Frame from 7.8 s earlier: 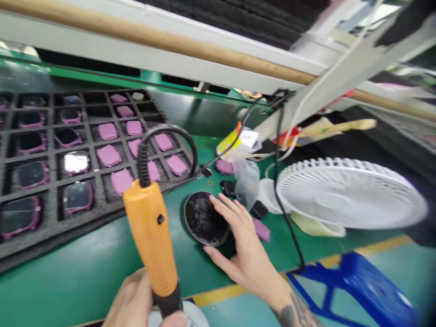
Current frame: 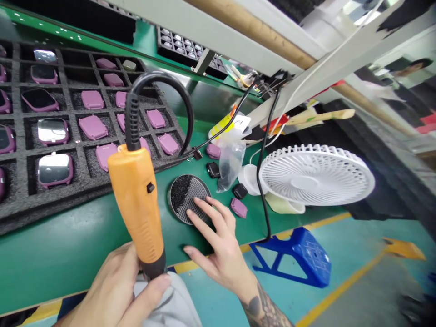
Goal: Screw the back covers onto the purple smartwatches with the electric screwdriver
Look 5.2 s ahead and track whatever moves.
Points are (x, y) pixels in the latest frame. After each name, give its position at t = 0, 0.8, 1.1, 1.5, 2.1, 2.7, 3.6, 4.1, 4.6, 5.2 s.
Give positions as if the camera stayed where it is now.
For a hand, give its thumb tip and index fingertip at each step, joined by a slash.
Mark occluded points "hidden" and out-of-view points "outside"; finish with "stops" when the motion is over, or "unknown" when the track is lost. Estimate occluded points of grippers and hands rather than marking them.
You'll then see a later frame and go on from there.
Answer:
orange electric screwdriver: (138, 211) (123, 213) (110, 213) (104, 211) (105, 213) (114, 214) (128, 216) (126, 214) (121, 216) (118, 216)
left hand: (159, 273)/(160, 261) (156, 270)/(155, 258) (155, 267)/(150, 248) (155, 266)/(150, 248) (159, 268)/(155, 265) (163, 272)/(158, 263) (151, 274)/(154, 257) (156, 281)/(157, 257) (152, 274)/(153, 255) (159, 270)/(155, 258)
right hand: (188, 244)/(190, 212) (192, 241)/(197, 210) (190, 240)/(193, 208) (185, 244)/(192, 210) (187, 242)/(189, 212) (195, 243)/(193, 217) (191, 243)/(188, 218) (196, 235)/(200, 207) stops

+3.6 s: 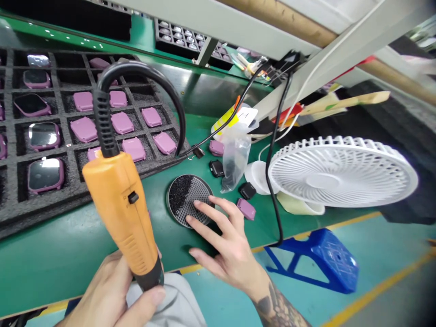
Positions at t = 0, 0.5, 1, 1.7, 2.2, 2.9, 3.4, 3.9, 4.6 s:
orange electric screwdriver: (125, 218) (123, 216) (117, 217) (113, 218) (126, 217) (143, 215) (151, 218) stops
left hand: (146, 279)/(153, 260) (152, 286)/(155, 261) (147, 279)/(151, 258) (153, 276)/(152, 262) unknown
right hand: (191, 246)/(187, 220) (197, 238)/(200, 208) (196, 239)/(197, 211) (197, 240)/(198, 209) (188, 227)/(198, 178) (195, 251)/(190, 210) (194, 247)/(188, 209) (190, 246)/(185, 207) (187, 247)/(180, 204)

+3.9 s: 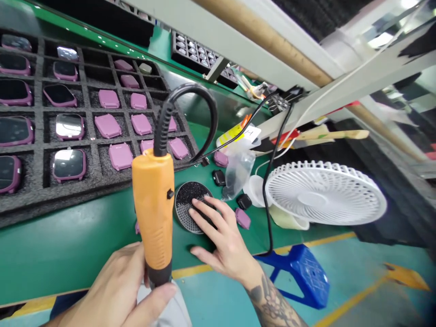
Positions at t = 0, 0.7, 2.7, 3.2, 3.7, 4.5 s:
orange electric screwdriver: (155, 215) (157, 217) hidden hidden (137, 220) hidden
right hand: (192, 250)/(189, 212) (190, 251)/(186, 208) (196, 194)/(198, 170) (183, 202)/(188, 170) (189, 198)/(192, 174) (342, 300)/(312, 260)

